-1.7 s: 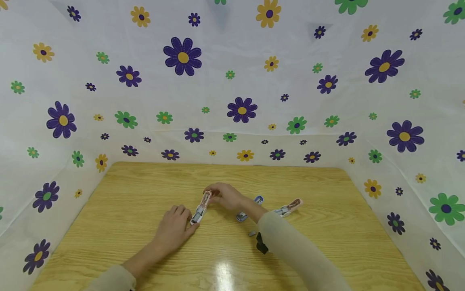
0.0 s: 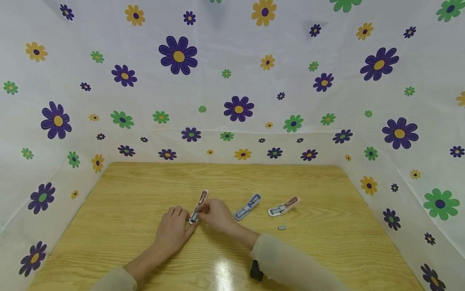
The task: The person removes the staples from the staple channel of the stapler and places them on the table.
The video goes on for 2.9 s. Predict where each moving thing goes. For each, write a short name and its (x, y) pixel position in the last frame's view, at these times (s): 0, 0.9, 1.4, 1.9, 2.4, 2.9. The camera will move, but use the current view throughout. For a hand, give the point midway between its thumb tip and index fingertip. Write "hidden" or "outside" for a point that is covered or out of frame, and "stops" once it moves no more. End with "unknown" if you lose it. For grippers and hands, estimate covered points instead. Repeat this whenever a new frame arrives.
small silver strip of staples: hidden hidden hidden (201, 221) (204, 241) (204, 242)
right hand: (200, 211) (199, 212) (200, 212) (207, 218) (208, 236) (207, 235)

